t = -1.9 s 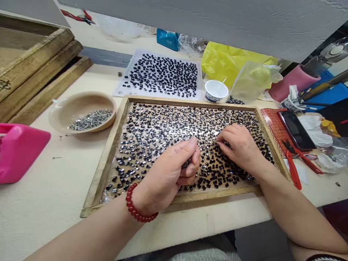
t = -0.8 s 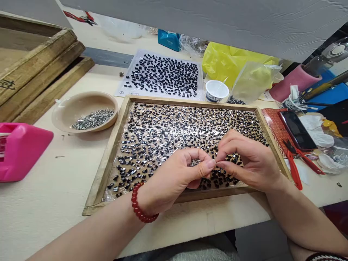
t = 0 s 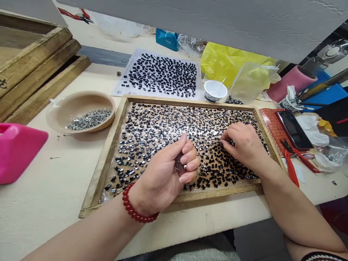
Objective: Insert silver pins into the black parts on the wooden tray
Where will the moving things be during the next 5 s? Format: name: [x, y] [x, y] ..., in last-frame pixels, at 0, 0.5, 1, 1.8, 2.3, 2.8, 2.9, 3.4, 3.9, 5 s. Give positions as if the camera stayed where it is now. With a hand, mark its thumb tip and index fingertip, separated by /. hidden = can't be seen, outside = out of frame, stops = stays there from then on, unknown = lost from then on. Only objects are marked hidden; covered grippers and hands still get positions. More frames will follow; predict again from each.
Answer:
bunch of silver pins: [179, 164] [183, 163] [188, 155] [183, 170] hidden hidden hidden [192, 161] [192, 161] hidden
left hand: [187, 137]/[185, 155] [192, 140]/[193, 150] [210, 149]/[202, 162] [201, 149]/[206, 148] [203, 146]/[208, 158] [202, 144]/[200, 160] [204, 144]/[199, 164] [215, 155]/[203, 168] [216, 155]/[204, 168] [207, 144]/[204, 165]
right hand: [224, 139]/[225, 142] [223, 139]/[225, 142] [221, 151]/[220, 149] [228, 133]/[228, 137] [224, 136]/[225, 139] [225, 136]/[225, 138] [222, 147]/[222, 147] [213, 166]/[215, 164] [215, 162]/[215, 164] [223, 154]/[223, 156]

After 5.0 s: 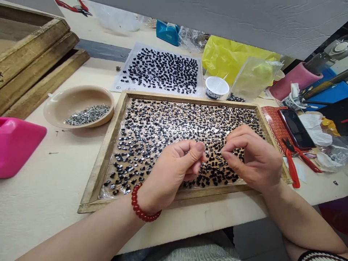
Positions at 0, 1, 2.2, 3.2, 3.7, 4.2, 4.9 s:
left hand: [208, 141]/[204, 163] [191, 131]/[193, 153] [209, 147]/[208, 162] [199, 136]/[193, 165] [222, 161]/[205, 184] [212, 145]/[208, 174] [195, 131]/[194, 154]
right hand: [224, 152]/[224, 153] [216, 143]/[219, 146] [223, 156]/[225, 157] [217, 147]/[219, 151] [219, 165]/[214, 161] [222, 157]/[223, 159] [213, 150]/[214, 154]

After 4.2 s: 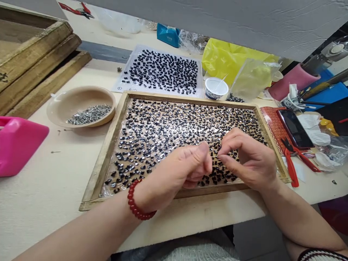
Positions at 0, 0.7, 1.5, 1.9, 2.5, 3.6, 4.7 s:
bunch of silver pins: hidden hidden [187, 149] [193, 157] hidden hidden [181, 160]
left hand: [212, 143]/[207, 172] [195, 130]/[193, 152] [208, 143]/[198, 157] [218, 153]/[208, 164] [199, 137]/[200, 146] [206, 143]/[202, 162] [189, 124]/[194, 143]
right hand: [221, 156]/[222, 157] [212, 150]/[213, 153] [215, 154]/[214, 151] [219, 158]/[221, 158] [211, 153]/[212, 156] [208, 161]/[208, 162] [220, 152]/[221, 155]

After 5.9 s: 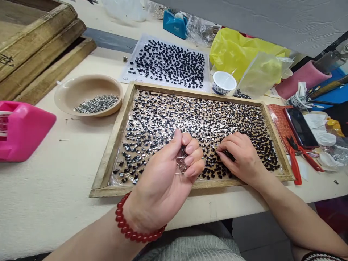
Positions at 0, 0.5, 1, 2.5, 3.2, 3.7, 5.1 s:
bunch of silver pins: [182, 161] [191, 160] [196, 162] [222, 193] [222, 199] [221, 197] [219, 194]
left hand: [181, 134]/[185, 145] [193, 138]/[197, 143] [194, 140]/[206, 153] [251, 194]/[243, 208] [259, 211]/[241, 211] [255, 208]/[243, 211] [257, 202]/[243, 208]
right hand: [219, 152]/[220, 152] [225, 153]/[226, 152] [198, 182]/[194, 182] [234, 161]/[233, 162] [224, 156]/[222, 158] [223, 155]/[221, 157] [251, 200]/[252, 199]

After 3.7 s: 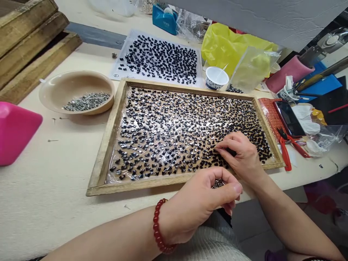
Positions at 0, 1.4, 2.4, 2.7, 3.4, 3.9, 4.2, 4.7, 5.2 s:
bunch of silver pins: [218, 184] [216, 181] [215, 178] [216, 186] [215, 175] [212, 178] [209, 179] [216, 178] [216, 183]
single silver pin: hidden [245, 182] [241, 184] [228, 146] [216, 145] hidden hidden hidden hidden
left hand: [248, 189]/[238, 194] [250, 183]/[238, 191] [249, 182]/[230, 185] [225, 164]/[237, 175] [236, 171]/[235, 188] [225, 164]/[231, 171] [217, 159]/[231, 169] [239, 173]/[240, 181] [250, 185]/[240, 194]
right hand: [218, 147]/[217, 149] [245, 184]/[246, 182] [239, 187]/[241, 188] [231, 149]/[232, 151] [219, 145]/[220, 148] [232, 151]/[229, 148] [218, 188]/[212, 182] [241, 183]/[240, 183] [248, 186]/[245, 179]

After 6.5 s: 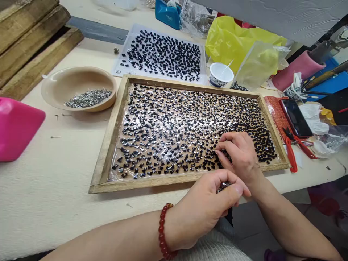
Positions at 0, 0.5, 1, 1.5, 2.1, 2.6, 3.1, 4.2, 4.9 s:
bunch of silver pins: [224, 187] [224, 189] [223, 192] [223, 190] [220, 182] hidden hidden hidden [226, 197]
left hand: [250, 186]/[251, 199] [249, 185]/[245, 193] [267, 201]/[244, 207] [261, 197]/[241, 205] [248, 180]/[239, 193] [243, 177]/[250, 217] [244, 182]/[233, 205] [246, 188]/[254, 197] [267, 208]/[246, 218]
right hand: [220, 149]/[218, 150] [218, 150]/[218, 151] [246, 196]/[235, 191] [247, 194]/[248, 194] [248, 186]/[248, 187] [223, 153]/[222, 154] [222, 153]/[221, 155] [227, 154]/[226, 155] [223, 154]/[223, 154]

